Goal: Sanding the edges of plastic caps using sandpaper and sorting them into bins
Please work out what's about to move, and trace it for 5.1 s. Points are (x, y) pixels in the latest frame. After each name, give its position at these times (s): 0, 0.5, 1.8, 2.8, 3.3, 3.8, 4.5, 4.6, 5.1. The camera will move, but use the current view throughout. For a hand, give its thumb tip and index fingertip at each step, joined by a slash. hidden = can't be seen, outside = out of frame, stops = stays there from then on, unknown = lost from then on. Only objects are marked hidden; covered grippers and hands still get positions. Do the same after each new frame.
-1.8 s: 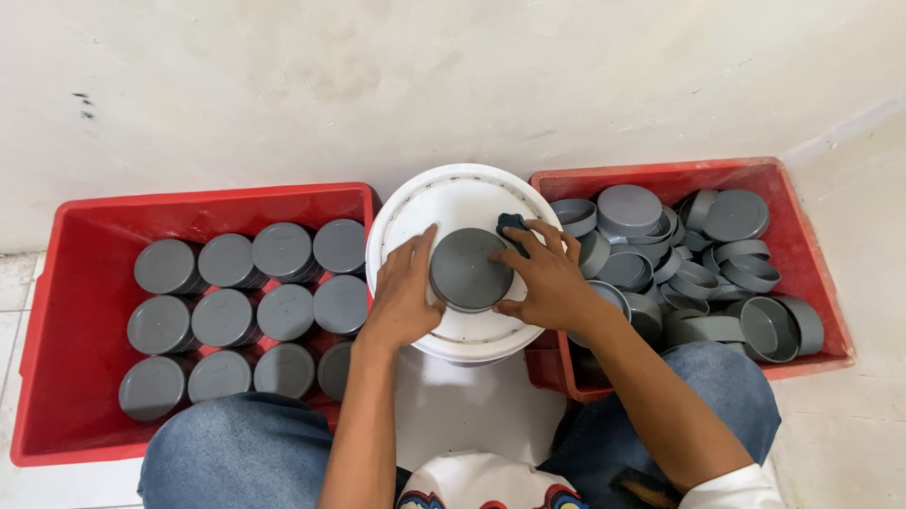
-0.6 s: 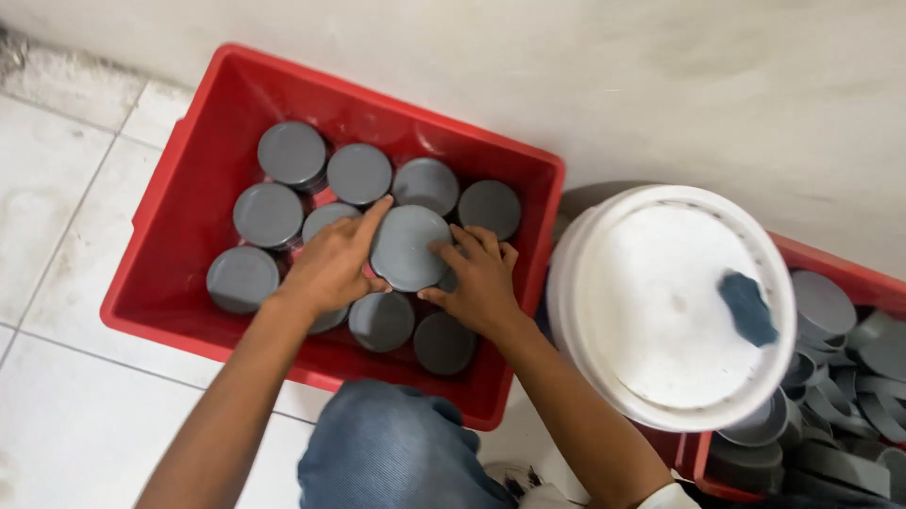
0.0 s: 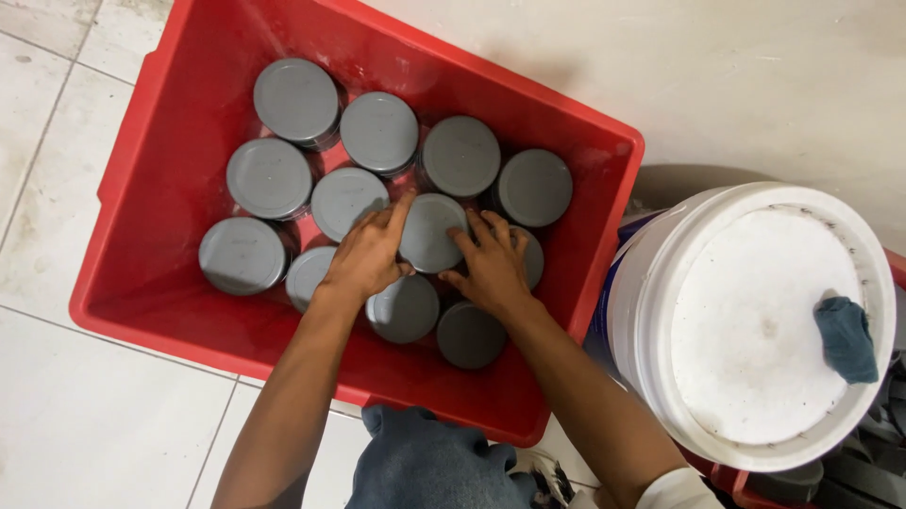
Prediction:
gray plastic cap: (432, 232) (434, 234) hidden hidden hidden hidden hidden hidden (455, 263)
left hand: (407, 272)/(409, 191) (411, 273)/(415, 192) (798, 381)/outside outside outside outside outside outside outside
right hand: (446, 275)/(450, 234) (445, 275)/(452, 231) (793, 307)/outside outside outside outside outside outside outside

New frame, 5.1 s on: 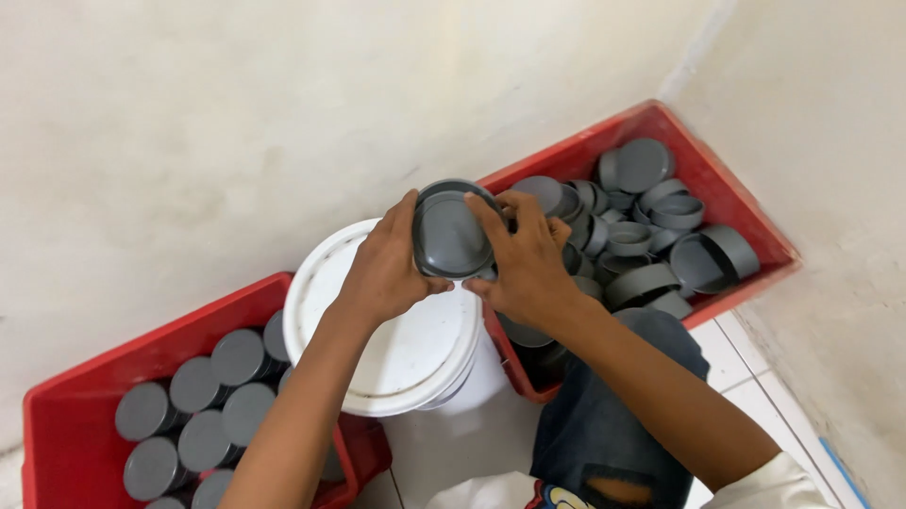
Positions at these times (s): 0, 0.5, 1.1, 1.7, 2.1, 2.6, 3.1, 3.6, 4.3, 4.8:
gray plastic cap: (456, 230) (371, 320) (359, 321) (352, 319) (352, 319) (352, 319) (352, 319) (361, 319) (393, 315) (398, 313)
dark blue sandpaper piece: (418, 271) (418, 271) (410, 271) (384, 315) (391, 324) (394, 322) (384, 316) (404, 296) (406, 293) (394, 331)
left hand: (449, 290)/(412, 195) (368, 379)/(327, 302) (371, 357)/(318, 290) (376, 316)/(389, 304) (391, 317)/(392, 313) (390, 319)/(398, 320) (366, 321)/(379, 308) (375, 359)/(318, 289) (406, 360)/(340, 293) (408, 358)/(345, 291)
right hand: (471, 285)/(470, 196) (397, 362)/(373, 298) (428, 275)/(419, 270) (386, 313)/(392, 276) (404, 303)/(398, 302) (405, 301)/(399, 299) (382, 338)/(377, 309) (406, 302)/(404, 278) (417, 312)/(406, 301) (405, 339)/(395, 347)

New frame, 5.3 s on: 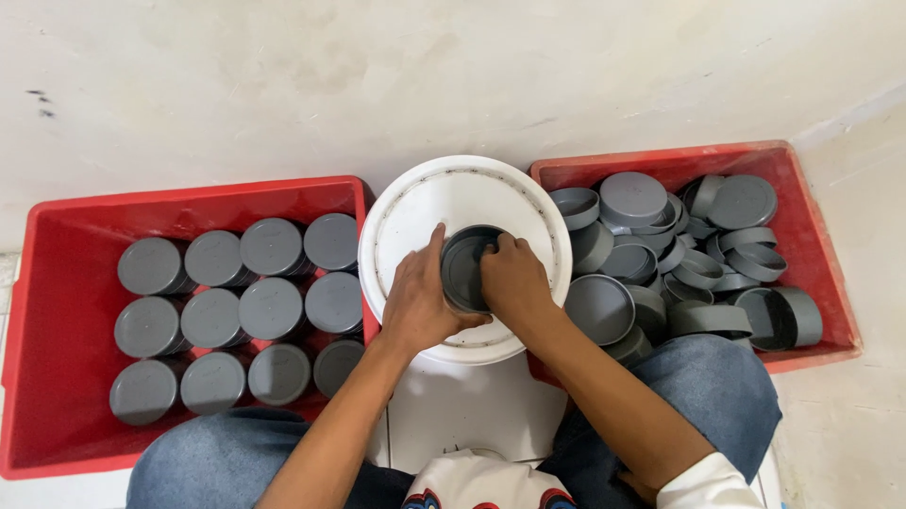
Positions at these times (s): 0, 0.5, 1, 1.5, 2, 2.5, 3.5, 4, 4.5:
dark blue sandpaper piece: (490, 250) (473, 294) (457, 258) (457, 260) (457, 270) (480, 294) (472, 240) (472, 288) (488, 248)
right hand: (499, 271)/(492, 255) (496, 299)/(477, 298) (476, 278)/(456, 272) (460, 259)/(465, 243) (462, 265)/(457, 253) (483, 303)/(474, 304) (471, 244)/(465, 245) (491, 301)/(481, 294) (500, 280)/(485, 261)

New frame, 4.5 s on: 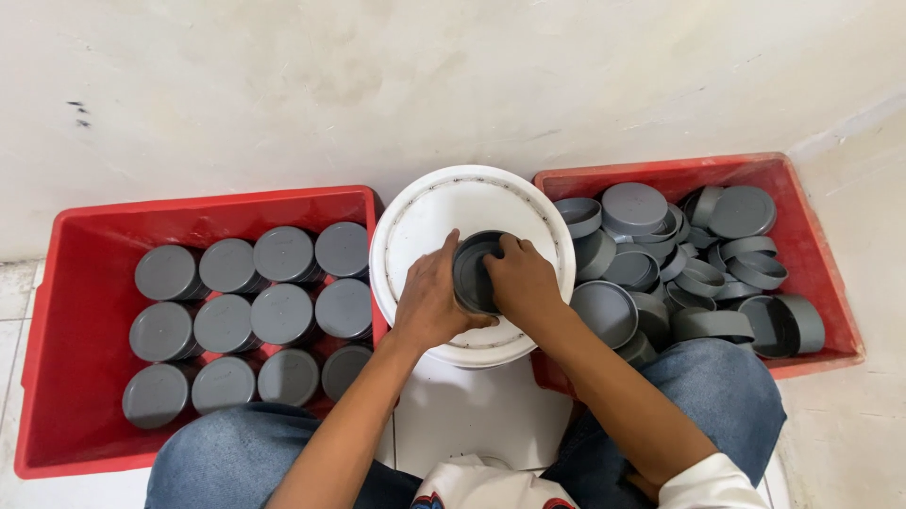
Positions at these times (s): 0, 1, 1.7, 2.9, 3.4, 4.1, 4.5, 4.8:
gray plastic cap: (490, 273) (494, 272) (497, 271) (481, 264) (478, 256) (483, 256) (497, 254) (486, 258)
dark blue sandpaper piece: (494, 253) (467, 271) (473, 258) (497, 229) (521, 257) (501, 223) (530, 222) (507, 220)
left hand: (491, 321)/(456, 235) (496, 320)/(461, 237) (494, 320)/(465, 240) (467, 267)/(471, 287) (460, 264)/(463, 282) (464, 261)/(472, 269) (475, 268)/(488, 270) (472, 261)/(485, 253)
right hand: (506, 284)/(491, 266) (483, 293)/(466, 285) (484, 283)/(470, 276) (514, 243)/(501, 229) (514, 240)/(501, 229) (516, 238)/(504, 222) (536, 222)/(533, 207) (525, 231)/(507, 219)

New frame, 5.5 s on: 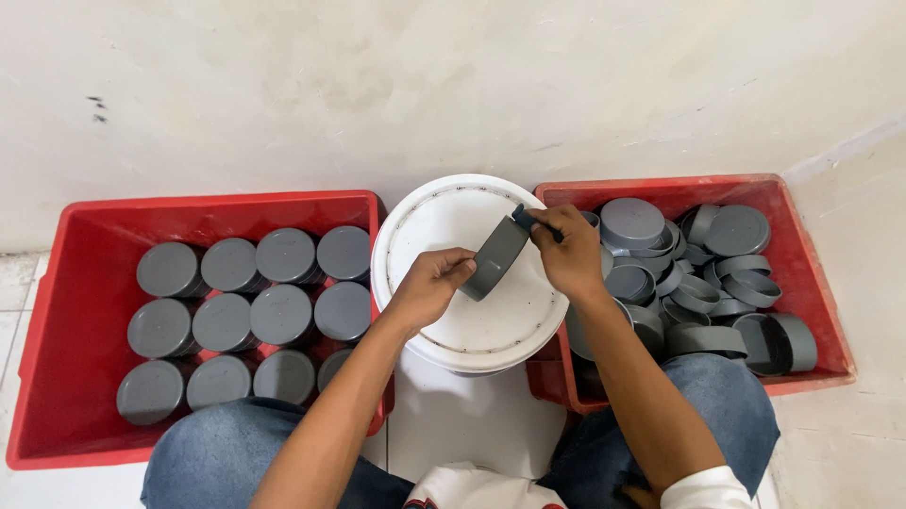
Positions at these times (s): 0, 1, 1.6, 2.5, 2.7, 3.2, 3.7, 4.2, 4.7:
dark blue sandpaper piece: (527, 219) (524, 221) (517, 234) (500, 263) (475, 287) (494, 268) (492, 272) (508, 285) (480, 240)
left hand: (473, 262)/(492, 260) (469, 275)/(480, 294) (473, 270)/(492, 278) (479, 264)/(501, 258) (464, 256)/(483, 249) (440, 277)/(443, 249) (488, 317)/(446, 240) (491, 315)/(445, 235) (492, 315)/(436, 228)
right hand: (538, 224)/(530, 212) (533, 226)/(524, 212) (527, 247)/(511, 240) (511, 278)/(490, 278) (491, 304)/(471, 307) (508, 280)/(490, 271) (502, 284)/(487, 276) (522, 297)/(509, 295) (485, 252)/(478, 242)

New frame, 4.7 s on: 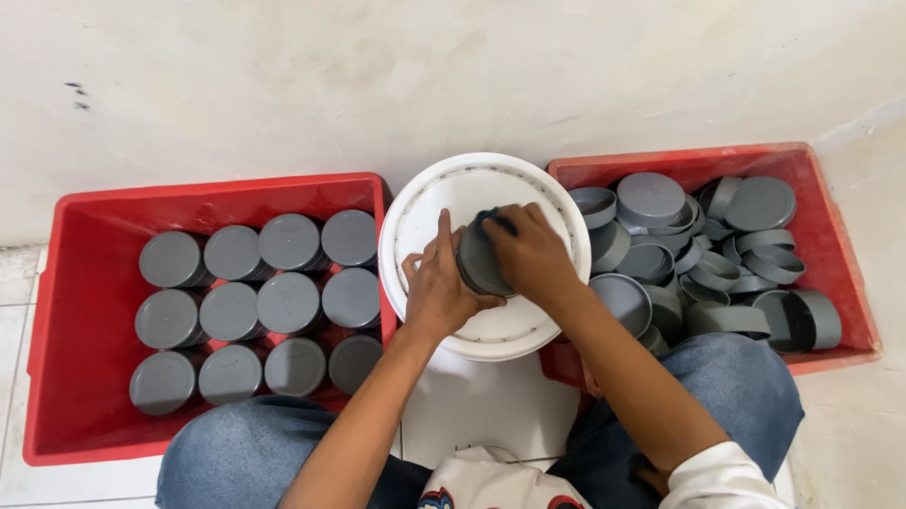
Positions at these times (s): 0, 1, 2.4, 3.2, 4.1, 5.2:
dark blue sandpaper piece: (490, 223) (516, 221) (528, 224) (470, 250) (476, 259) (547, 238)
left hand: (505, 302)/(444, 213) (504, 304)/(447, 216) (504, 302)/(450, 218) (500, 298)/(449, 217) (499, 297)/(450, 217) (501, 304)/(477, 226)
right hand: (496, 237)/(488, 226) (520, 232)/(509, 222) (536, 234)/(524, 226) (482, 263)/(469, 258) (490, 272)/(481, 268) (552, 258)/(547, 230)

